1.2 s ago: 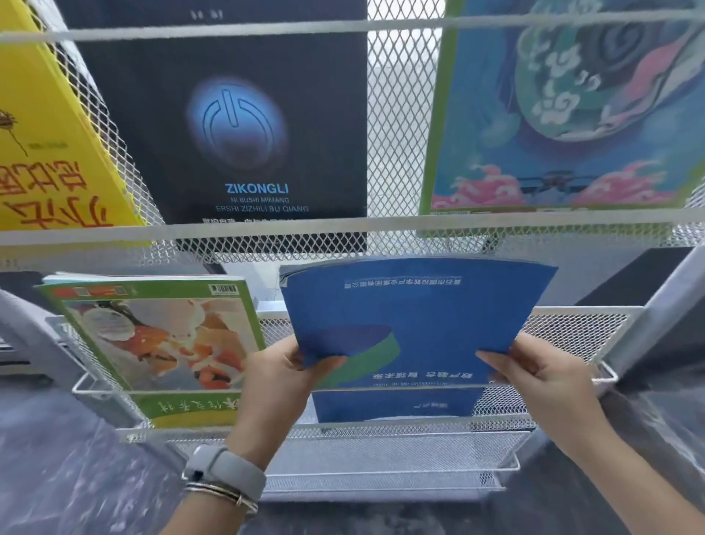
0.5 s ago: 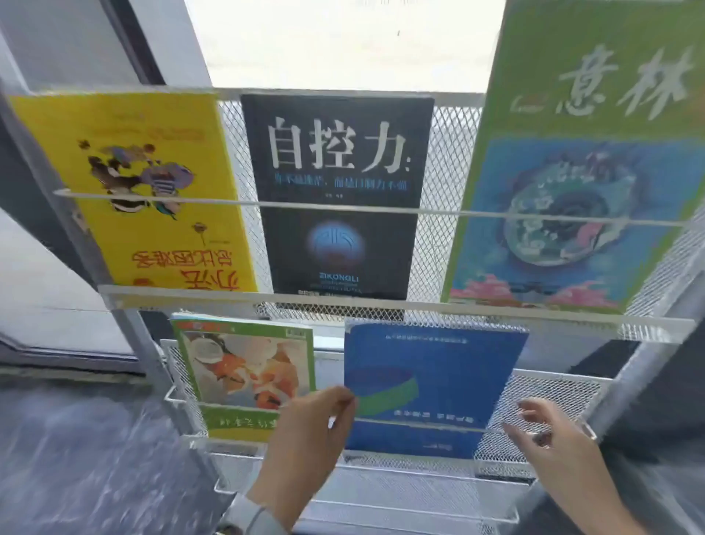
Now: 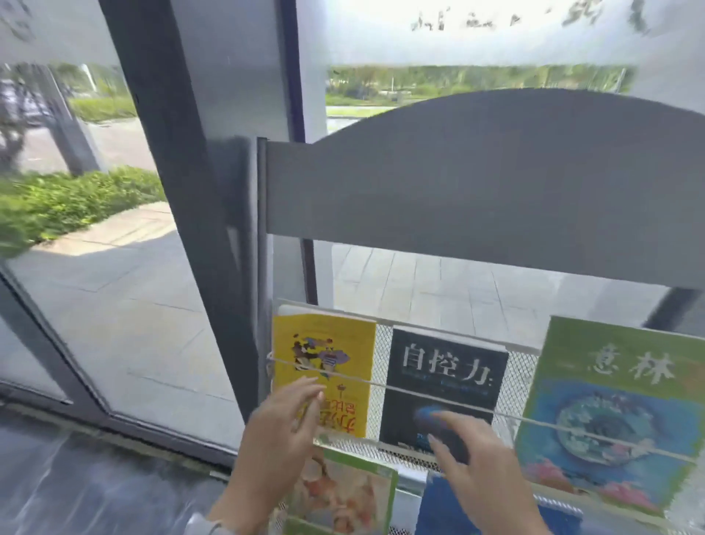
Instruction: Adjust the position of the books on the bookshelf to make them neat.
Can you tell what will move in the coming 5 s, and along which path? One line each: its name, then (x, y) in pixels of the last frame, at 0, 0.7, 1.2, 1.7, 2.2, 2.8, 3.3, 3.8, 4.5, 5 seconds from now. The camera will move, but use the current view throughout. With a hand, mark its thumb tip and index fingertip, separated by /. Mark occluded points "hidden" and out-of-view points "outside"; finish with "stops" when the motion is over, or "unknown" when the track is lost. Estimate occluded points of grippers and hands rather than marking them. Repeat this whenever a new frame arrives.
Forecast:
yellow cartoon book: (323, 370) (328, 383) (363, 266) (324, 258) (330, 323) (322, 369) stops
green magazine with orange figures: (344, 496) (344, 496) (344, 496) (344, 496) (344, 496) (344, 496) (344, 496) (344, 496) (338, 505) (362, 468)
left hand: (329, 397)/(330, 385) (300, 379)/(318, 326) (273, 268)/(253, 245) (269, 229)/(277, 220) (298, 280)/(300, 271) (301, 320)/(293, 309) (317, 332)/(323, 310) (466, 446)/(467, 435) (311, 470)/(319, 453) (300, 484)/(279, 446)
right hand: (429, 447)/(418, 425) (328, 350)/(330, 329) (429, 239)/(422, 239) (389, 280)/(437, 256) (360, 294)/(367, 285) (359, 335)/(369, 331) (378, 338)/(396, 317) (537, 452)/(540, 459) (361, 515)/(362, 488) (417, 480)/(412, 465)

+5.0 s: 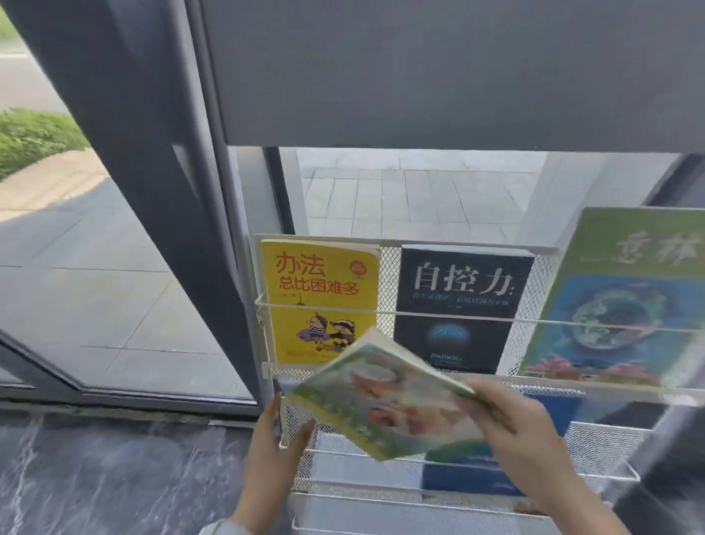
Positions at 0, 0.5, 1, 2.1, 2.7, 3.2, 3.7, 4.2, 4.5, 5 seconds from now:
blue brochure stack: (485, 461) (485, 461) (485, 461) (485, 461) (535, 474) (682, 494) (635, 472) (576, 443) (533, 431) (501, 442)
green magazine with orange figures: (386, 397) (393, 352) (347, 399) (344, 434) stops
left hand: (314, 422)/(283, 390) (306, 396)/(308, 358) (299, 382)/(310, 374) (376, 445)/(369, 413) (492, 432)/(487, 456) (620, 440)/(594, 400) (506, 470)/(467, 432) (525, 423)/(529, 413) (477, 411)/(484, 406) (454, 417)/(455, 407)
right hand: (448, 398)/(444, 385) (455, 448)/(483, 409) (392, 397)/(391, 404) (448, 448)/(452, 440) (543, 452)/(555, 413) (697, 451)/outside outside (597, 428)/(605, 431) (569, 427)/(582, 449) (538, 438)/(542, 442)

